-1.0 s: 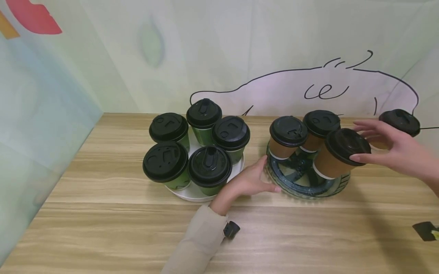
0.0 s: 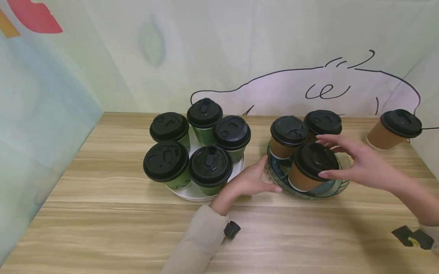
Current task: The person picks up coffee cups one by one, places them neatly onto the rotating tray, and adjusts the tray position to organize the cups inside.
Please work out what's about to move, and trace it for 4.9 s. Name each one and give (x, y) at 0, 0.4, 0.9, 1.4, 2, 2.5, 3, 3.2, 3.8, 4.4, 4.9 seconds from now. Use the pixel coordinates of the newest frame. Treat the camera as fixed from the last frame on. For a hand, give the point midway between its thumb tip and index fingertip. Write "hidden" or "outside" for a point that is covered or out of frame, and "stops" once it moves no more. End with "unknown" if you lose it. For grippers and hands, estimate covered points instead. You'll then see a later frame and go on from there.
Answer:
brown coffee cup with black lid: (312, 167) (308, 168) (306, 169) (305, 169) (305, 168) (301, 166) (298, 164) (298, 164) (295, 161) (293, 159) (291, 157)
right hand: (310, 157) (305, 160) (302, 160) (301, 162) (302, 161) (323, 145) (346, 133) (354, 131) (374, 125) (388, 125) (393, 123)

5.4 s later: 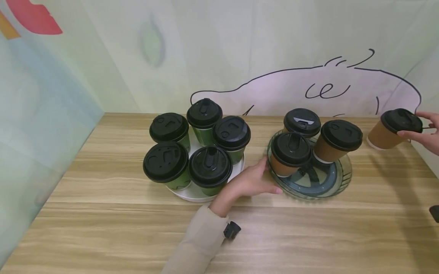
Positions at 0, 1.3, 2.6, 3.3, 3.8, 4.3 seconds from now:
brown coffee cup with black lid: (394, 129) (395, 129) (393, 129) (392, 132) (392, 135) (391, 138)
right hand: (400, 121) (398, 119) (396, 116) (393, 118) (393, 120) (391, 123)

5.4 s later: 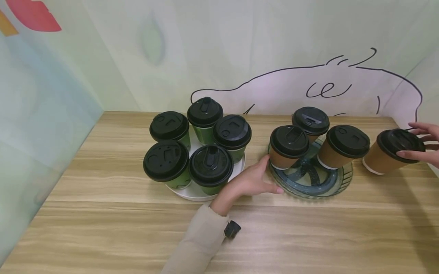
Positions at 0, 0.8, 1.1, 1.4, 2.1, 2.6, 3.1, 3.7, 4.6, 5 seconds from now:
brown coffee cup with black lid: (393, 151) (393, 162) (394, 164) (390, 167) (383, 167) (375, 168) (359, 169) (339, 167) (326, 169) (324, 169)
right hand: (391, 134) (391, 145) (392, 148) (392, 152) (387, 154) (379, 156) (360, 158) (338, 159) (323, 162) (321, 162)

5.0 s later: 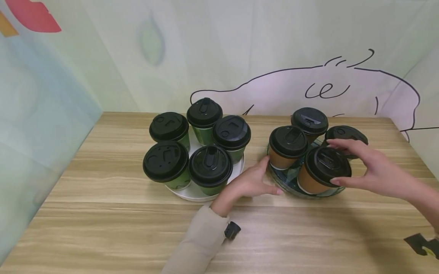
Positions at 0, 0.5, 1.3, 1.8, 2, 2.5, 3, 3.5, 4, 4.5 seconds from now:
right hand: (320, 162) (318, 163) (320, 163) (320, 163) (321, 163) (321, 162) (323, 159) (329, 151) (339, 143) (348, 136)

